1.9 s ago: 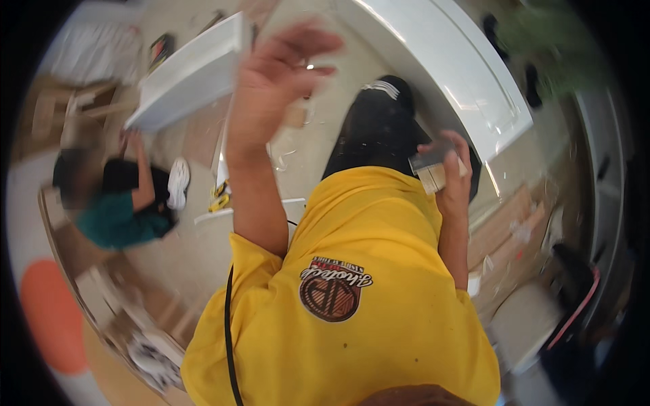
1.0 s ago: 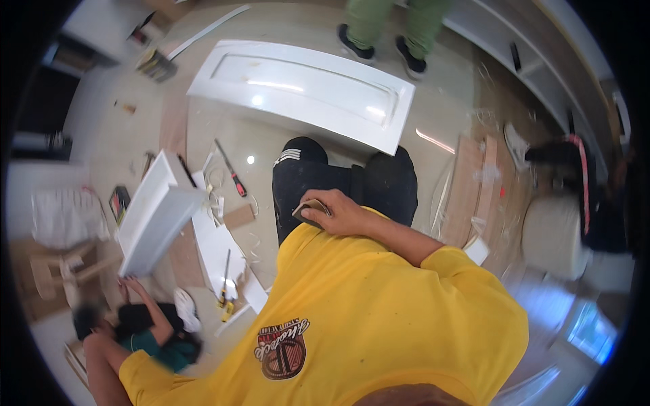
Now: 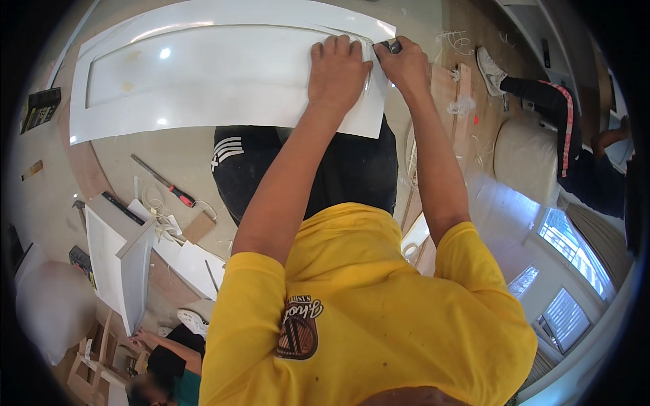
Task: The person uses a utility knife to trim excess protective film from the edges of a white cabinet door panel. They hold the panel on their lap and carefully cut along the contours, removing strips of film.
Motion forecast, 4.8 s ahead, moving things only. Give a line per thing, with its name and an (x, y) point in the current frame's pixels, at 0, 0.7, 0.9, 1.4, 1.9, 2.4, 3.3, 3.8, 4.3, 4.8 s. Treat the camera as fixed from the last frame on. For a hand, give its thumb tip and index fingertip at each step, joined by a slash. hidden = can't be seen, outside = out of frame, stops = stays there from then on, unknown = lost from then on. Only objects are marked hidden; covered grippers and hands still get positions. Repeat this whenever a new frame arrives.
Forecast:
white cabinet door panel: (223, 67) (228, 70) (229, 71) (231, 72) (234, 71) (234, 67) (233, 71) (234, 71) (235, 73) (235, 67)
dark sanding block: (390, 48) (394, 47) (388, 41) (383, 42) (387, 50) (384, 52) (378, 41) (387, 50) (387, 58) (379, 43)
right hand: (377, 49)/(390, 54) (378, 47)/(390, 48) (374, 41)/(388, 47) (370, 41)/(387, 44) (368, 43)/(386, 44) (370, 48)/(382, 49) (371, 46)/(382, 47) (370, 44)/(383, 47) (371, 49)/(384, 50) (369, 43)/(379, 47)

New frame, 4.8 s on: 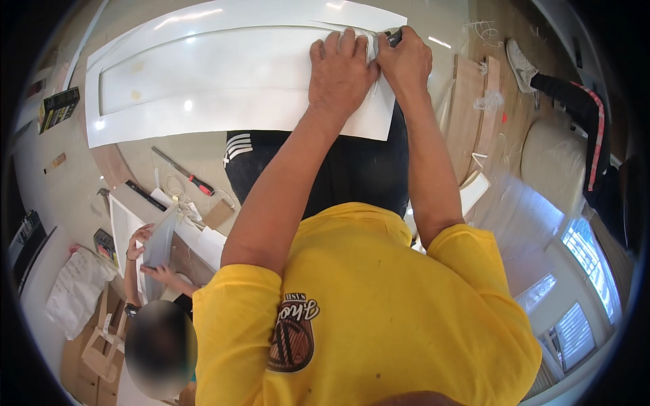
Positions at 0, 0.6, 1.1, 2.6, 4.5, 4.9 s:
dark sanding block: (392, 38) (399, 47) (401, 38) (398, 41) (398, 50) (394, 40)
left hand: (376, 67)/(364, 40) (371, 66)/(365, 42) (364, 65)/(365, 46) stops

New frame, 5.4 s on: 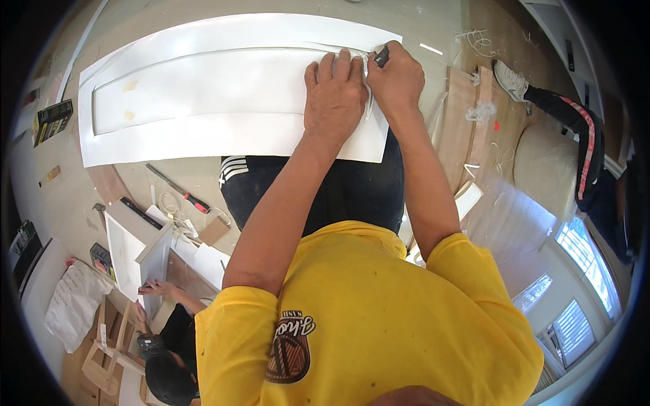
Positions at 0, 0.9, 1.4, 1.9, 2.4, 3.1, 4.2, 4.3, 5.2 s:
white cabinet door panel: (239, 86) (238, 85) (230, 86) (221, 78) (213, 75) (224, 87) stops
dark sanding block: (381, 57) (391, 54) (407, 52) (377, 47) (365, 43) (410, 70) (400, 80) (401, 64) (399, 81)
left hand: (359, 83)/(357, 60) (362, 86)/(360, 60) (363, 82)/(361, 58) (354, 80)/(356, 57) (349, 78)/(351, 58) (360, 83)/(362, 60) (364, 86)/(373, 69) stops
right hand: (372, 55)/(386, 56) (375, 52)/(389, 51) (383, 60)/(405, 57) (377, 58)/(380, 41) (367, 54)/(370, 41) (392, 69)/(406, 60) (382, 74)/(402, 74) (383, 64)/(402, 65) (381, 74)/(399, 76)

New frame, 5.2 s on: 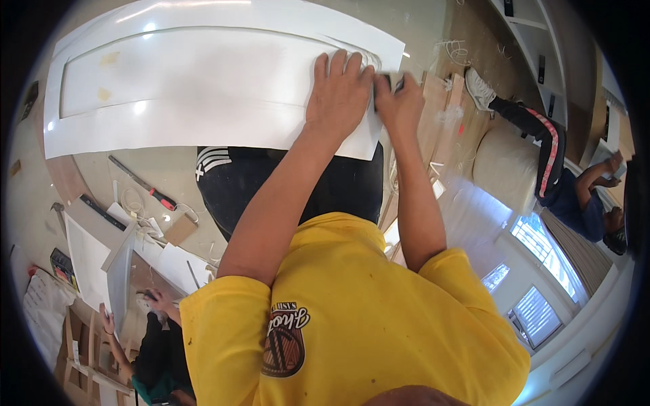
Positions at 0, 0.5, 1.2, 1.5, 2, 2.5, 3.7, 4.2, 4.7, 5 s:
white cabinet door panel: (216, 71) (218, 70) (225, 71) (230, 68) (229, 69) (229, 67) (230, 69) (250, 70) (258, 75) (272, 80)
dark sanding block: (391, 84) (385, 85) (380, 82) (379, 76) (381, 64) (381, 56) (383, 68) (418, 143) (406, 141) (406, 141)
left hand: (362, 85)/(369, 67) (360, 85)/(367, 68) (359, 83)/(364, 66) (356, 85)/(363, 68) (355, 87)/(362, 70) (355, 84)/(362, 68) (355, 84)/(366, 69) (356, 92)/(356, 70) (342, 70)/(332, 54) (340, 76)/(329, 64)
right hand: (376, 76)/(390, 79) (372, 77)/(389, 83) (372, 70)/(387, 77) (372, 61)/(387, 66) (370, 62)/(387, 65) (370, 58)/(386, 62) (373, 66)/(389, 72) (419, 141)/(424, 140) (380, 199)/(382, 199) (340, 212)/(350, 209)

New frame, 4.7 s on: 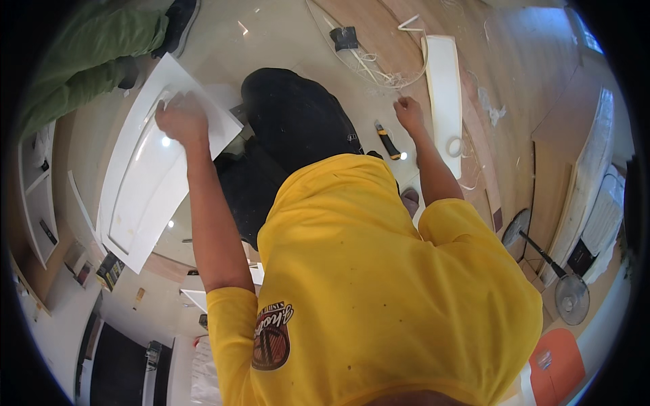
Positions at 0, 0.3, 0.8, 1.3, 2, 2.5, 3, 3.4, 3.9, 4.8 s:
white cabinet door panel: (157, 162) (154, 165) (154, 161) (144, 181) (146, 206) (154, 207) (161, 209) (157, 204) (153, 191) (153, 206)
yellow and black utility knife: (387, 141) (381, 137) (351, 104) (240, 120) (161, 101) (193, 141) (150, 139) (142, 121) (105, 153) (106, 162)
left hand: (191, 92)/(180, 93) (183, 107)/(175, 108) (180, 206)/(151, 191) (175, 208)/(153, 210) (183, 213)/(166, 225) (157, 219)/(143, 226) (159, 202)/(147, 206) (158, 207)/(147, 210) (166, 219)/(153, 220) (162, 210)/(149, 212)
right hand: (393, 104)/(399, 100) (373, 144)/(384, 133) (335, 85)/(337, 81) (221, 116)/(233, 106) (145, 102)/(156, 96) (188, 127)/(195, 123) (155, 122)/(158, 108) (144, 119)/(145, 107) (123, 144)/(118, 138) (121, 152)/(114, 139)

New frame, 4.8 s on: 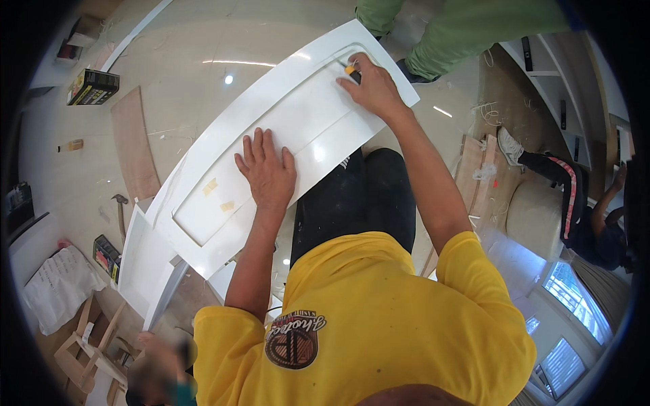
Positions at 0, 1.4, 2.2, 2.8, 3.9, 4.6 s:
white cabinet door panel: (279, 137) (296, 131) (306, 120) (299, 123) (305, 128) (269, 133)
yellow and black utility knife: (354, 74) (333, 84) (366, 76) (412, 92) (421, 108) (426, 210)
left hand: (283, 152)/(264, 132) (275, 154)/(257, 133) (347, 63)/(350, 47) (363, 76)/(362, 62) (369, 83)/(376, 70) (245, 225)/(221, 201)
right hand: (344, 80)/(352, 64) (320, 79)/(326, 68) (368, 83)/(369, 64) (399, 75)/(396, 75) (409, 89)/(418, 93) (425, 191)/(426, 189)

